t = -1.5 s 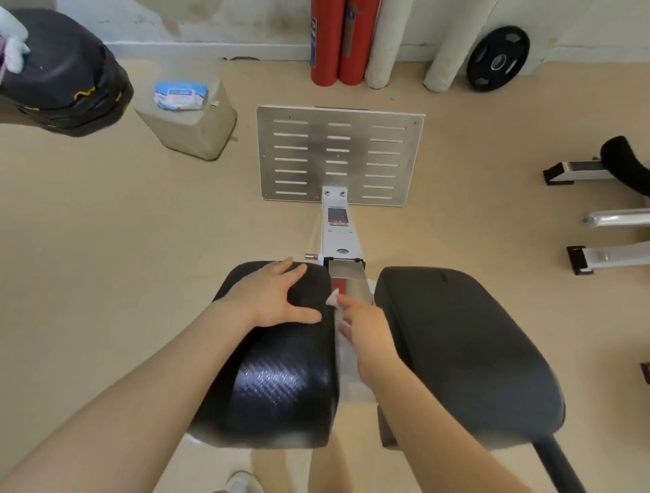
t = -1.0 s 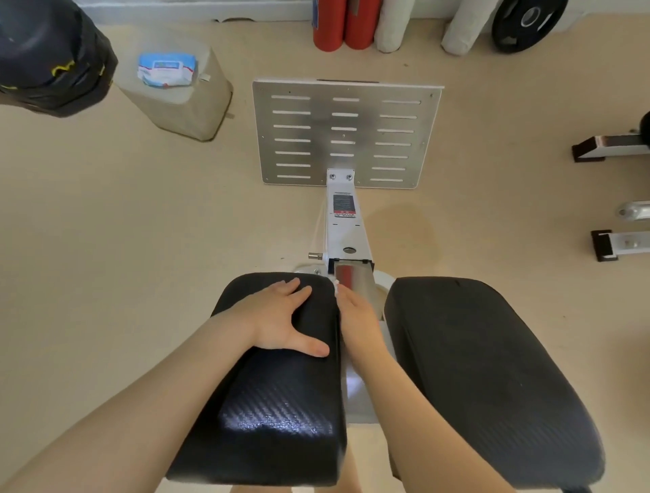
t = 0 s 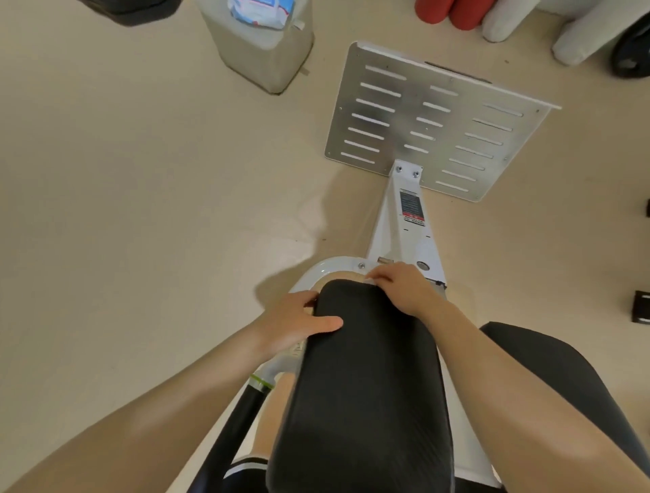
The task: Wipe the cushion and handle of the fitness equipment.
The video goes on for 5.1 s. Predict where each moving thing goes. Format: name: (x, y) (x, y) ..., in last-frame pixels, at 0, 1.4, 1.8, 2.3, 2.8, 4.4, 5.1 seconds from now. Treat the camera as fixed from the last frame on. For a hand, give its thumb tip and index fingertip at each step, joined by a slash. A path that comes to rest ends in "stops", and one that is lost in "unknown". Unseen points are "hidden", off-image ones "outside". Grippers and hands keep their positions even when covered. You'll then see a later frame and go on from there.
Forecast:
white wet wipe: (371, 280) (298, 356) (272, 459) outside (263, 465) outside outside
left hand: (344, 317)/(339, 300) (271, 414)/(278, 426) (302, 472)/(281, 435) (302, 479)/(276, 459) outside outside/(280, 467) outside/(282, 478)
right hand: (376, 275)/(364, 276) (294, 345)/(292, 354) (269, 461)/(261, 442) outside outside outside outside/(392, 492)

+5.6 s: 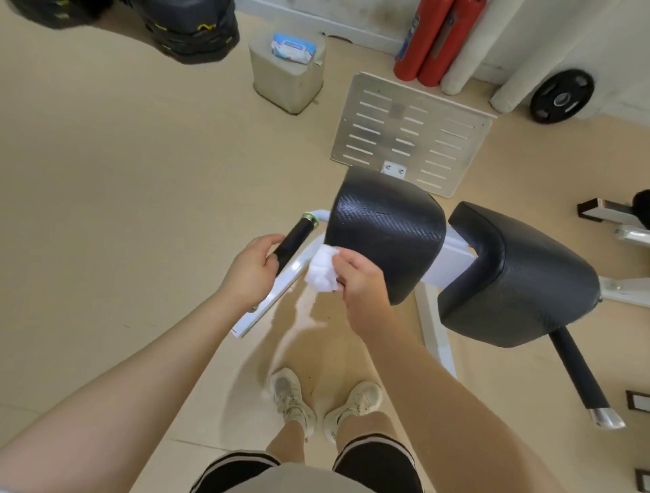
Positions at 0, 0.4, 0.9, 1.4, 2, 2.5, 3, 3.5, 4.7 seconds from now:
white wet wipe: (322, 269) (291, 254) (281, 236) (282, 254) (289, 251) (296, 235) (291, 237) (289, 240) (320, 286)
left hand: (272, 251)/(282, 232) (287, 241)/(293, 219) (265, 224)/(253, 218) (282, 246)/(286, 252) (280, 238)/(276, 239) (270, 260)/(276, 255) (269, 264)/(277, 254) (244, 263)/(255, 262) (322, 280)/(331, 268)
right hand: (334, 257)/(324, 253) (299, 238)/(297, 244) (305, 227)/(301, 226) (289, 249)/(286, 246) (303, 258)/(303, 258) (290, 231)/(292, 238) (289, 242)/(289, 238) (274, 249)/(270, 246) (331, 290)/(319, 280)

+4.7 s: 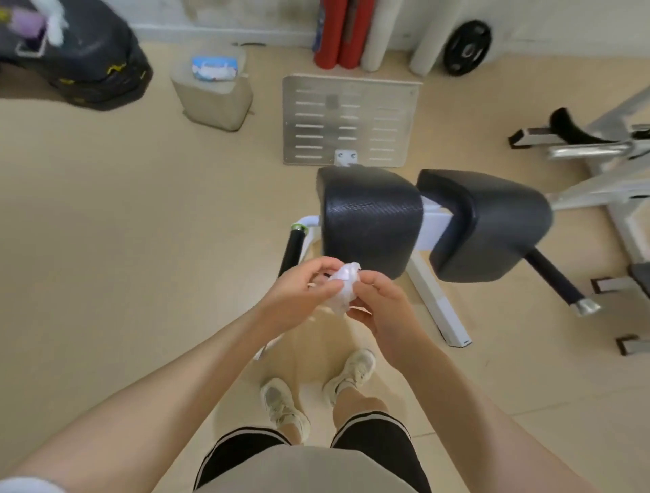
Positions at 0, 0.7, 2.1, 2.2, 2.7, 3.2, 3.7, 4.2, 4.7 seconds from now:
white wet wipe: (344, 285) (526, 236) (466, 172) (449, 170) (475, 174) (437, 163) (430, 167) (482, 170) (440, 171)
left hand: (345, 279)/(348, 267) (508, 225)/(530, 219) (450, 182)/(436, 179) (449, 183)/(431, 181) (449, 180)/(438, 178) (452, 178)/(432, 179) (455, 180)/(437, 178) (462, 177)/(441, 175) (464, 184)/(452, 181)
right hand: (354, 285)/(341, 280) (528, 231)/(537, 218) (470, 168)/(464, 174) (454, 167)/(450, 173) (485, 167)/(478, 172) (448, 164)/(441, 169) (438, 166)/(432, 170) (490, 168)/(487, 178) (452, 175)/(451, 177)

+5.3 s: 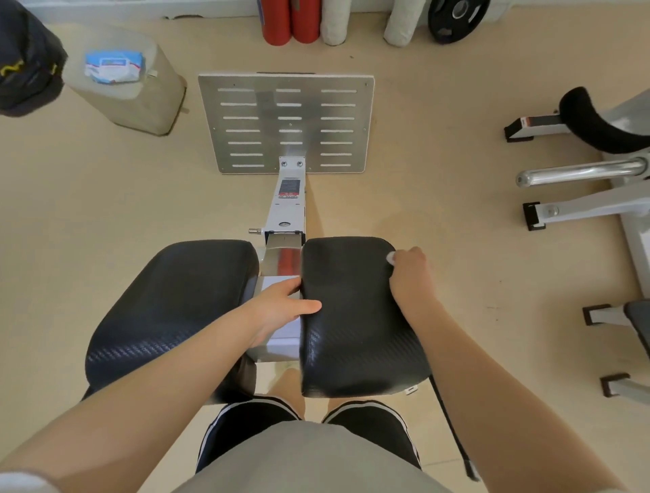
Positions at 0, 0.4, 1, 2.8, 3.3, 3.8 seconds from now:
white wet wipe: (391, 258) (311, 282) hidden (351, 343) (386, 358) (424, 372)
left hand: (322, 300)/(318, 280) (301, 276)/(308, 277) (300, 277)/(313, 286) unknown
right hand: (405, 270)/(386, 268) (321, 283)/(314, 281) (303, 300)/(300, 286) (362, 356)/(349, 335) unknown

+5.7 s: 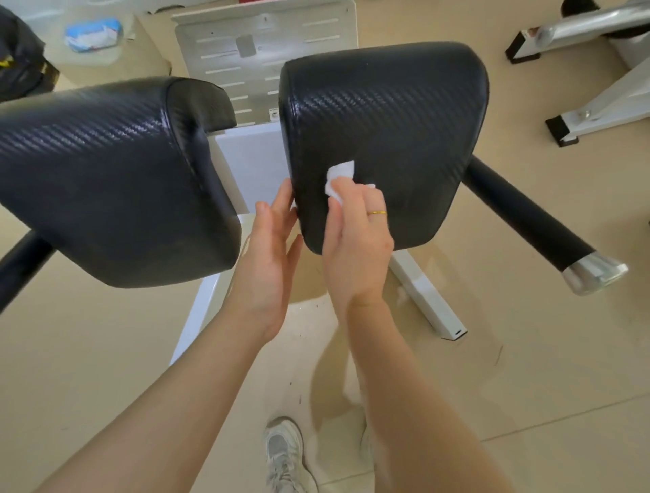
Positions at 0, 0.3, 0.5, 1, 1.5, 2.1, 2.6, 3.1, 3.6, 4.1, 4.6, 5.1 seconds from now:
white wet wipe: (340, 178) (420, 186) (426, 188) (397, 214) (366, 235) (338, 228) (344, 203) (315, 179) (279, 149) (271, 78) (281, 102) (295, 90)
right hand: (334, 191)/(322, 183) (424, 193)/(412, 205) (427, 208)/(418, 199) (396, 224)/(386, 208) (373, 249)/(362, 240) (342, 240)/(333, 230) (342, 212)/(328, 209) (293, 170)/(293, 175) (265, 119)/(272, 147) (245, 57)/(280, 101) (268, 89)/(288, 107) (294, 80)/(299, 97)

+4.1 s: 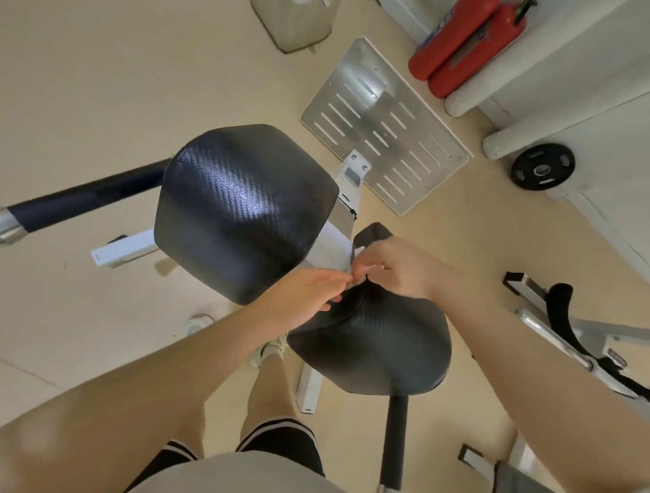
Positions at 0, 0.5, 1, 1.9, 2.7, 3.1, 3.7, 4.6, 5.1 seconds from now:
white wet wipe: (361, 280) (358, 241) (374, 222) (428, 284) (440, 311) (445, 346) (406, 395) (377, 401) (344, 396)
left hand: (349, 276)/(356, 280) (376, 255)/(363, 273) (394, 246)/(379, 244) (435, 287)/(435, 258) (435, 309)/(433, 282) (444, 336)/(448, 311) (365, 364)/(413, 344) (339, 368)/(396, 362) (311, 359)/(313, 315)
right hand: (360, 266)/(354, 284) (359, 229)/(359, 244) (379, 219)/(372, 226) (426, 296)/(416, 293) (444, 314)/(431, 318) (441, 347)/(439, 341) (404, 397)/(403, 383) (367, 406)/(372, 406) (347, 390)/(345, 396)

